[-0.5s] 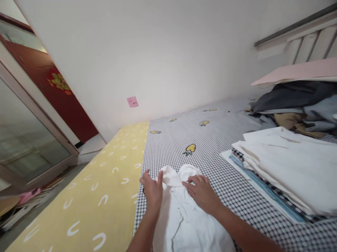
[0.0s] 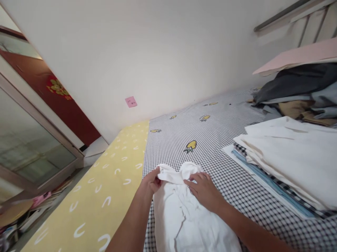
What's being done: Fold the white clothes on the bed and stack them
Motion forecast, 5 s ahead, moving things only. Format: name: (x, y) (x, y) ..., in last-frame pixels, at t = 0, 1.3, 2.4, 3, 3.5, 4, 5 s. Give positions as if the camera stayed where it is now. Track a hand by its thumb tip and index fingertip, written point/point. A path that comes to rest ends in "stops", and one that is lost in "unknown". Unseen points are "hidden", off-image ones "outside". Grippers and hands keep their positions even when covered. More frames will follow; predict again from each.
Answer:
white garment with tie strings: (187, 212) (188, 212) (194, 203) (195, 205) (193, 208) outside outside
left hand: (161, 166)/(159, 169) (148, 175)/(152, 165) (169, 182)/(171, 180) (167, 180)/(168, 173) (161, 181)/(161, 177) outside/(140, 246) outside
right hand: (193, 186)/(184, 182) (194, 184)/(186, 181) (202, 159)/(204, 150) (200, 162)/(201, 153) (194, 185)/(189, 174) (229, 203)/(214, 185) unknown

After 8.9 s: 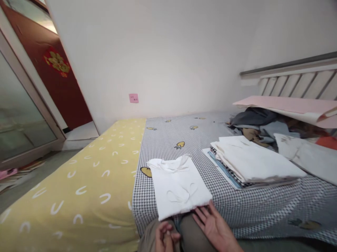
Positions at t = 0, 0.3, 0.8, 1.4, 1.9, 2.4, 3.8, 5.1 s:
white garment with tie strings: (177, 184) (178, 183) (176, 189) (178, 188) (175, 190) (172, 192) (176, 191) (177, 188)
right hand: (208, 197)/(202, 198) (206, 190)/(202, 191) (215, 198)/(216, 194) (201, 176)/(192, 177) (180, 168)/(182, 160) (179, 171)/(179, 164) (180, 171)/(180, 165) (211, 194)/(209, 192)

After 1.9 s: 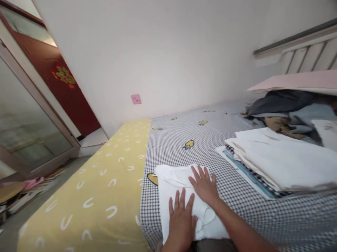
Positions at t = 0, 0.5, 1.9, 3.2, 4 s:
left hand: (187, 215)/(192, 196) (159, 171)/(162, 167) (160, 192)/(164, 191) (148, 228)/(149, 223) (174, 229)/(173, 225)
right hand: (191, 174)/(193, 163) (190, 177)/(190, 168) (191, 177)/(190, 169) (234, 209)/(229, 204) (227, 229)/(221, 221)

